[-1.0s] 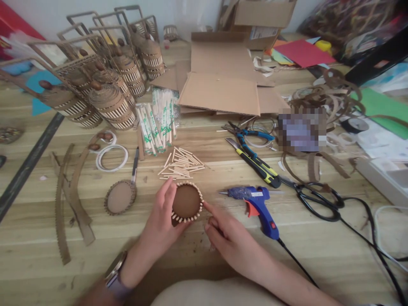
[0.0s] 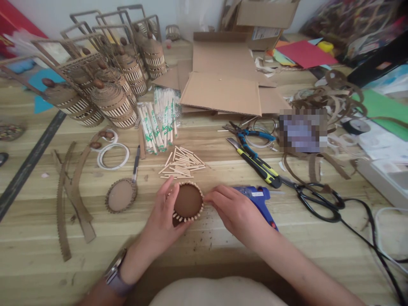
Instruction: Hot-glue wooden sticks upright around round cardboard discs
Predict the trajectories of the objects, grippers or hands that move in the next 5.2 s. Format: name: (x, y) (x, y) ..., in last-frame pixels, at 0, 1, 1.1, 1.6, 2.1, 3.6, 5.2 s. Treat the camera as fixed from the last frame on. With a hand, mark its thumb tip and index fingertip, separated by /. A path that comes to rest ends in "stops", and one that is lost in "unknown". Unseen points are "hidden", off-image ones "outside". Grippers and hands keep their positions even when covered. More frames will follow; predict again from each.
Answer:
blue hot glue gun: (256, 198) (253, 196) (251, 196) (256, 220) (254, 221) (228, 229) (263, 207)
left hand: (189, 212)/(179, 185) (190, 212)/(200, 193) (190, 201)/(210, 198) (200, 196)/(209, 202) (206, 200)/(210, 200) (205, 199)/(209, 198) (179, 219)/(160, 183)
right hand: (214, 199)/(203, 206) (258, 215)/(262, 210) (259, 214)/(262, 210) (255, 232)/(250, 230) (247, 228)/(241, 234) (232, 229)/(229, 232) (239, 230)/(227, 207)

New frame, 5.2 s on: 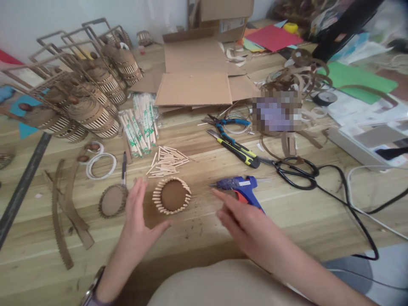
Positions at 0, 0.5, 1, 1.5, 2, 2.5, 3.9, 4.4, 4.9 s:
cardboard disc ringed with upright sticks: (172, 196) (172, 195) (172, 195) (172, 196) (172, 195) (172, 195) (168, 210) (173, 213) (172, 218)
left hand: (170, 212)/(144, 181) (176, 207)/(154, 179) (176, 208)/(155, 180) (177, 207)/(155, 180) (178, 207)/(155, 180) (177, 207)/(155, 180) (164, 224)/(148, 186) (163, 224)/(158, 189) (172, 248)/(156, 188)
right hand: (222, 210)/(210, 192) (195, 213)/(184, 192) (192, 216)/(183, 193) (191, 220)/(185, 194) (191, 221)/(185, 194) (190, 223)/(185, 194) (195, 220)/(190, 218) (195, 226)/(189, 220) (196, 228)/(191, 208)

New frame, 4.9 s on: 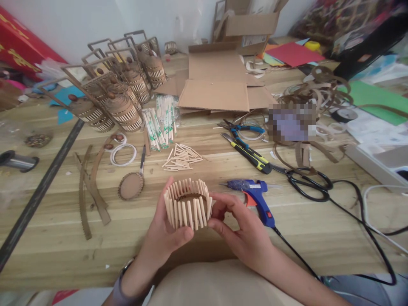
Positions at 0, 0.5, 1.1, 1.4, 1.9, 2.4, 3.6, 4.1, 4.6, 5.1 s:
cardboard disc ringed with upright sticks: (188, 204) (185, 185) (217, 146) stops
blue hot glue gun: (253, 190) (251, 188) (248, 189) (238, 189) (222, 185) (227, 175) (252, 160) (251, 160) (249, 161) (247, 162)
round cardboard disc with notched rim: (131, 185) (131, 185) (131, 185) (131, 185) (131, 185) (131, 185) hidden (149, 195) (188, 196) (196, 225)
pile of short wooden sticks: (183, 156) (183, 156) (183, 156) (185, 158) (180, 157) (181, 160) (189, 181) stops
left hand: (190, 227)/(172, 179) (197, 204)/(171, 168) (219, 160)/(211, 137) (203, 161)/(198, 143) (191, 157)/(193, 147) (191, 164)/(187, 148) (158, 178)/(143, 162) (162, 203)/(148, 179) (200, 210)/(191, 177) (205, 251)/(205, 211)
right hand: (209, 216)/(207, 198) (245, 208)/(239, 201) (256, 204)/(257, 201) (250, 203)/(250, 201) (240, 198)/(236, 195) (236, 188)/(236, 184) (243, 180)/(250, 182) (240, 181)/(249, 183) stops

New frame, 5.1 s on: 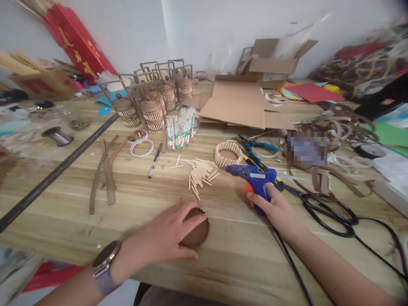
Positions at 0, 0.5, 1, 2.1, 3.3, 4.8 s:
blue hot glue gun: (256, 178) (256, 179) (256, 179) (262, 174) (254, 201) (233, 219)
round cardboard disc with notched rim: (193, 228) (200, 194) (199, 195) (200, 198) (197, 201) (196, 199)
left hand: (197, 259)/(206, 216) (202, 218)/(204, 178) (189, 200)/(205, 176) (191, 216)/(208, 183) (192, 216)/(209, 190) (199, 215)/(206, 185)
right hand: (245, 191)/(255, 197) (245, 192)/(254, 196) (245, 192)/(254, 197) (252, 188)/(257, 190) (248, 215)/(241, 216) (231, 227)/(242, 234)

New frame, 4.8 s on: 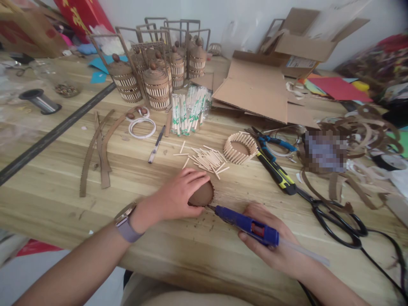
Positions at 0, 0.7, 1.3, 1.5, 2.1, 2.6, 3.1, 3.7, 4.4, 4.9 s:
blue hot glue gun: (250, 226) (251, 226) (251, 226) (252, 227) (281, 189) (278, 187) (275, 186) stops
short wooden stick: hidden hidden hidden hidden hidden hidden (218, 174) (210, 203) stops
right hand: (238, 227)/(249, 236) (239, 226)/(249, 235) (238, 226)/(249, 235) (238, 227)/(248, 235) (271, 189)/(262, 198) (240, 179)/(241, 184) (219, 179)/(220, 184) (214, 204)/(210, 207) (212, 204)/(212, 209) (212, 204)/(215, 211)

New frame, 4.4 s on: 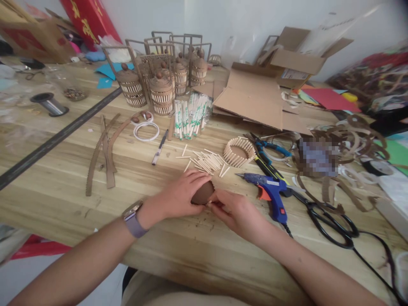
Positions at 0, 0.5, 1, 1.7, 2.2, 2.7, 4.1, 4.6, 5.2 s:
blue hot glue gun: (270, 188) (270, 188) (270, 188) (278, 192) (251, 209) (247, 211) (244, 213) (265, 200) (271, 192)
right hand: (212, 204)/(212, 209) (213, 204)/(216, 211) (227, 199)/(233, 202) (261, 203)/(260, 204) (242, 216)/(241, 217) (238, 215)/(241, 221) (236, 217)/(239, 226) (248, 203)/(251, 208) (268, 194)/(287, 212)

